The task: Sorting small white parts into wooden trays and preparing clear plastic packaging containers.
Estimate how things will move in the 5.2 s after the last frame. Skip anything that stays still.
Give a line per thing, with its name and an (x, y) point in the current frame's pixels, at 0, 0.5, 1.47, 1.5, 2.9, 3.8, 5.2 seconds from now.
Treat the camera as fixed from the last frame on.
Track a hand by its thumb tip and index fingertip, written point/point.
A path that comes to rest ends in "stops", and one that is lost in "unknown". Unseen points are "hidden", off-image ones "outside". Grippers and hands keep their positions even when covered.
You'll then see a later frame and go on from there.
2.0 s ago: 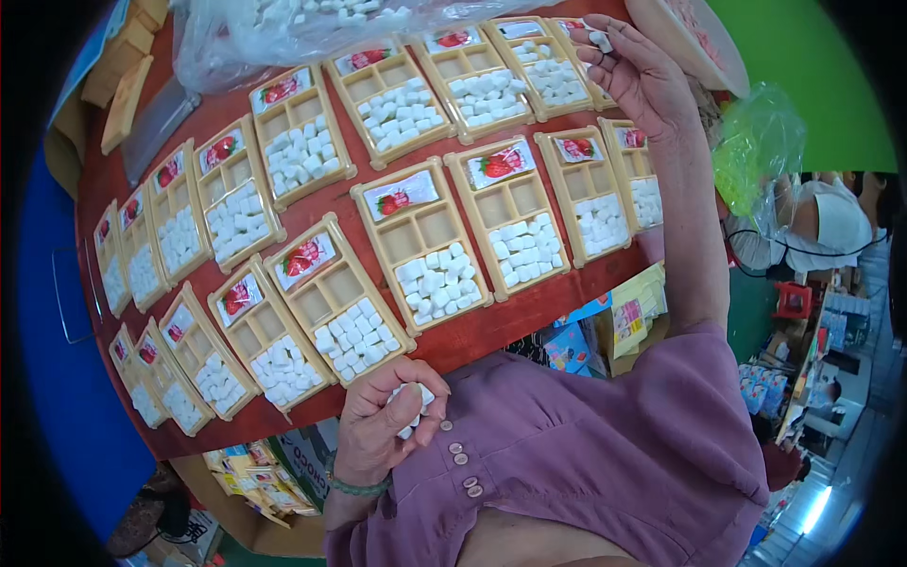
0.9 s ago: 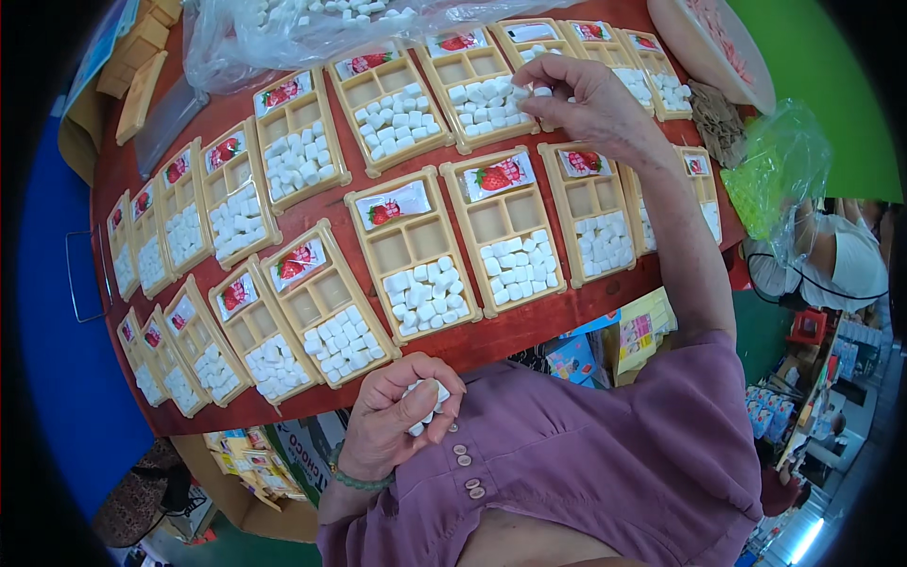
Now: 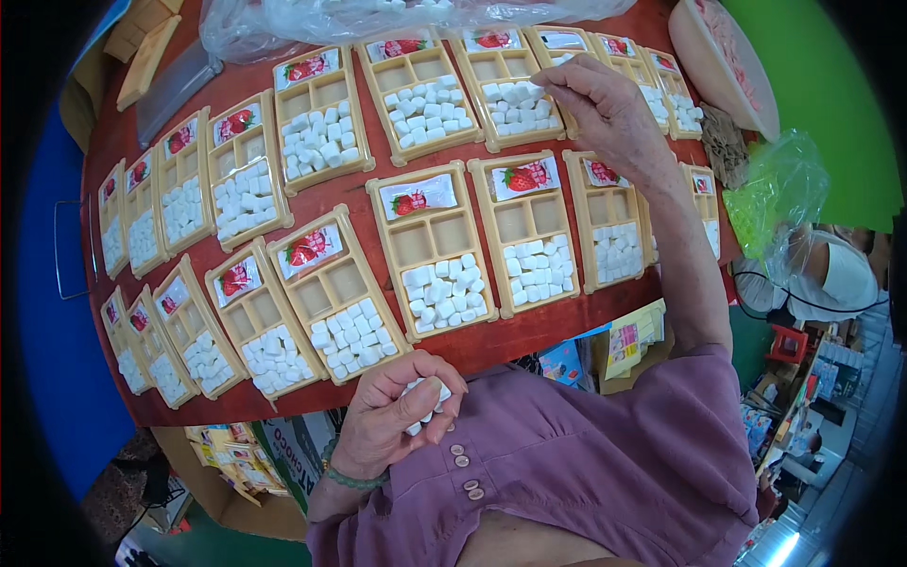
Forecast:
handful of small white pieces: (427, 403) (426, 400) (421, 400) (421, 400) (426, 400) (446, 390) (458, 358)
small bunch of white pieces: (540, 88) hidden hidden hidden hidden (634, 49) (578, 53)
left hand: (426, 383)/(454, 387) (428, 378)/(455, 387) (425, 381)/(452, 388) (425, 381)/(451, 388) (421, 376)/(446, 386) (442, 368)/(472, 371) (447, 309)/(482, 324)
right hand: (553, 90)/(544, 79) (563, 128)/(534, 100) (562, 117)/(525, 88) (563, 116)/(525, 85) (597, 61)/(590, 57) (652, 25)/(632, 28) (559, 59)/(568, 60)

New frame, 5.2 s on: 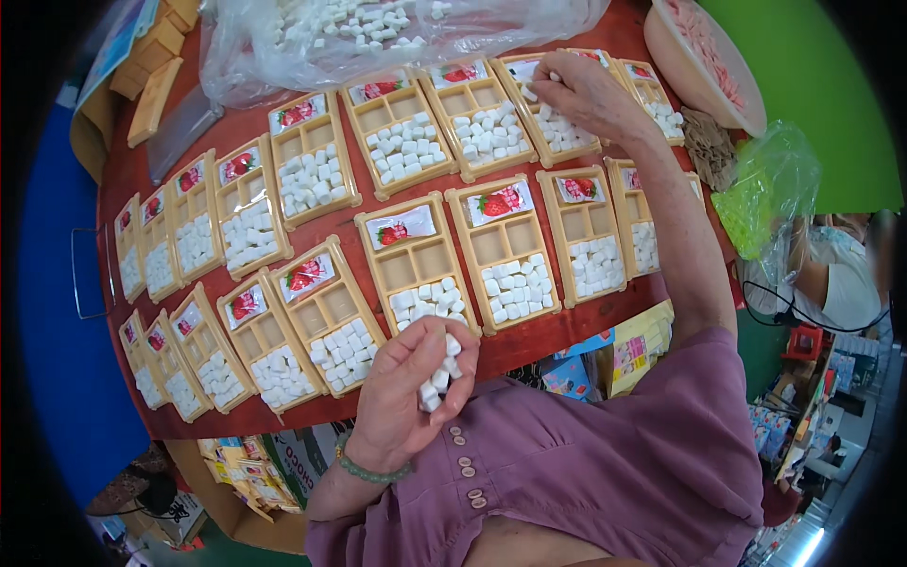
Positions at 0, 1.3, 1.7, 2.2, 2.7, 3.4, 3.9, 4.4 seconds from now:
handful of small white pieces: (441, 374) (470, 295) (432, 253) (311, 2) hidden hidden hidden hidden
left hand: (428, 329)/(464, 343) (437, 203)/(478, 198) (405, 181)/(445, 192) outside (506, 42)/(498, 33) (518, 91)/(512, 85) (535, 90)/(511, 89) (538, 114)/(540, 90)
right hand: (534, 85)/(545, 84) (485, 281)/(475, 259) (532, 197)/(529, 180) (545, 113)/(546, 103) (564, 101)/(569, 100) (550, 96)/(538, 88) (576, 113)/(574, 110) (551, 117)/(551, 111)

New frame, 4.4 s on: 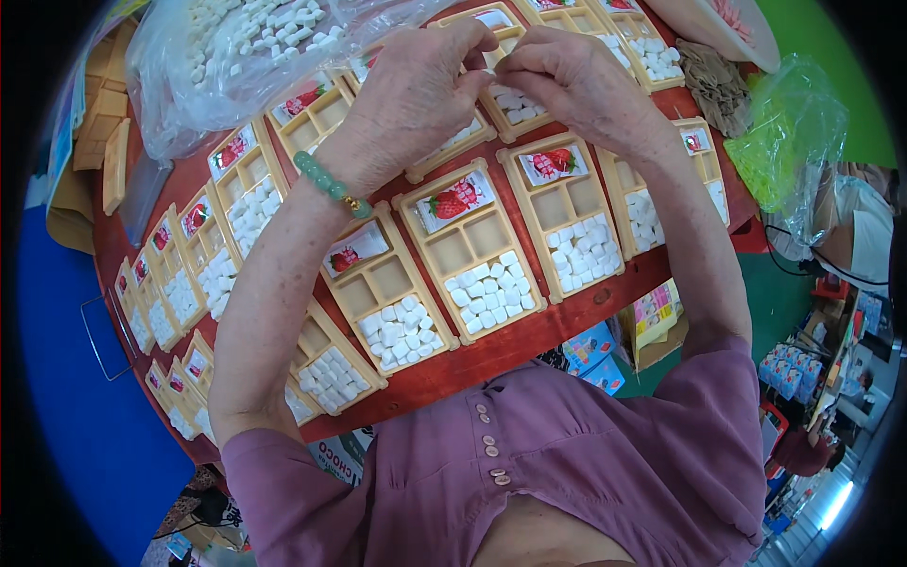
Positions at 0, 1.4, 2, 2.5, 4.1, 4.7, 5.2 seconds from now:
left hand: (487, 78)/(484, 48) (499, 79)/(498, 70) (501, 87)/(505, 76) (488, 103)/(505, 85) (501, 153)/(507, 100) (501, 146)/(503, 90) (493, 139)/(502, 80)
right hand: (506, 76)/(506, 68) (532, 77)/(532, 77) (540, 76)/(537, 74) (540, 98)/(536, 91) (537, 105)/(527, 90) (540, 110)/(526, 95) (529, 102)/(519, 83)

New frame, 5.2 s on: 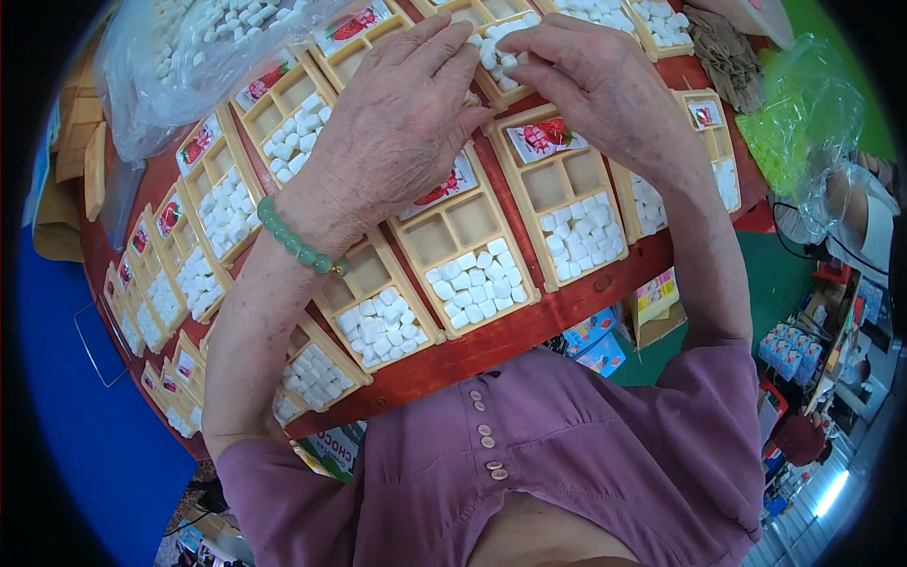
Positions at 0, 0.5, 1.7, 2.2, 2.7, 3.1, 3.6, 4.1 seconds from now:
small white piece: hidden hidden (560, 47) (587, 54) (609, 61) (600, 62) hidden hidden
left hand: (479, 110)/(487, 43) (474, 111)/(485, 46) (471, 108)/(492, 48) (492, 119)/(512, 64) (524, 127)/(527, 59) (512, 121)/(526, 62) (516, 119)/(537, 52) (512, 119)/(525, 51)
right hand: (519, 67)/(509, 46) (517, 58)/(532, 58) (519, 52)/(535, 47) (598, 24)/(574, 13) (562, 60)/(553, 55) (550, 62)/(549, 53) (556, 56)/(556, 60) (574, 81)/(580, 71)

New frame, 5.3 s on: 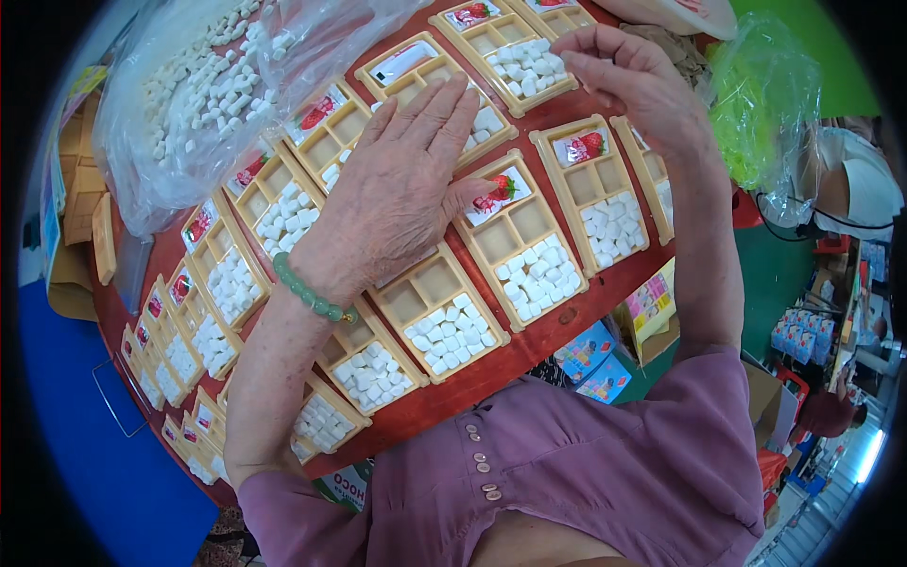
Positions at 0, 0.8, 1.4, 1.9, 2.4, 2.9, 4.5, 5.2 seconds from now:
small white piece: hidden (562, 57) (496, 111) (487, 97) (507, 71) hidden (569, 70) (588, 55)
left hand: (485, 188)/(473, 100) (471, 190)/(465, 112) (455, 168)/(448, 94) (455, 172)/(451, 100) (447, 171)/(440, 96) (463, 139)/(462, 77) (535, 127)/(509, 51) (550, 143)/(523, 47)
right hand: (568, 59)/(552, 58) (550, 60)/(546, 56) (485, 116)/(478, 106) (464, 103)/(467, 94) (517, 51)/(499, 63) (593, 35)/(568, 40) (549, 76)/(552, 69) (561, 55)/(557, 50)

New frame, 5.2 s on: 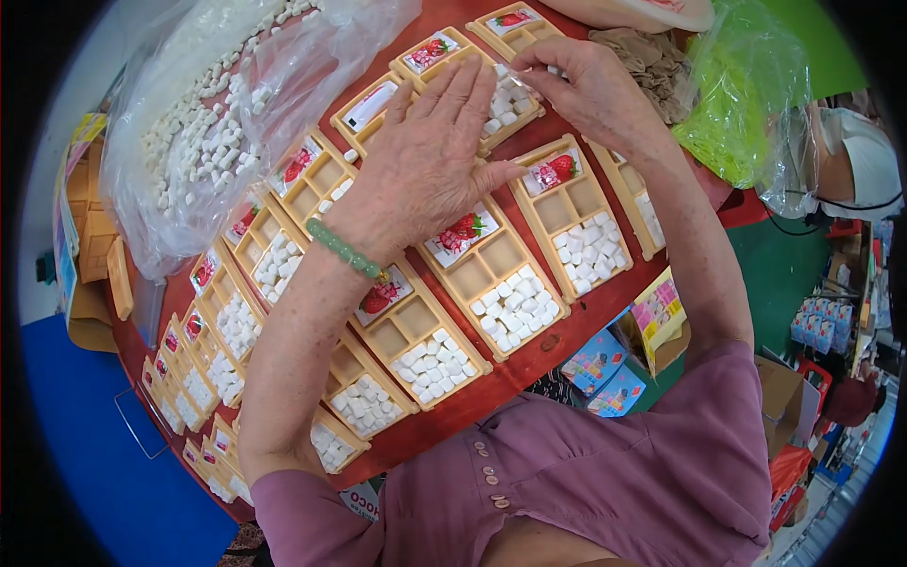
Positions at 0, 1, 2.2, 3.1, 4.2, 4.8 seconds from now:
small white piece: (554, 71) hidden (550, 86) hidden hidden (533, 92)
left hand: (519, 170)/(483, 75) (528, 192)/(507, 102) (501, 190)/(469, 102) (491, 192)/(464, 90) (432, 220)/(405, 122) (354, 266)/(323, 169)
right hand: (525, 75)/(523, 70) (514, 85)/(505, 72) (524, 95)/(528, 86) (521, 104)/(519, 94) (465, 152)/(454, 135) (489, 111)/(483, 107)

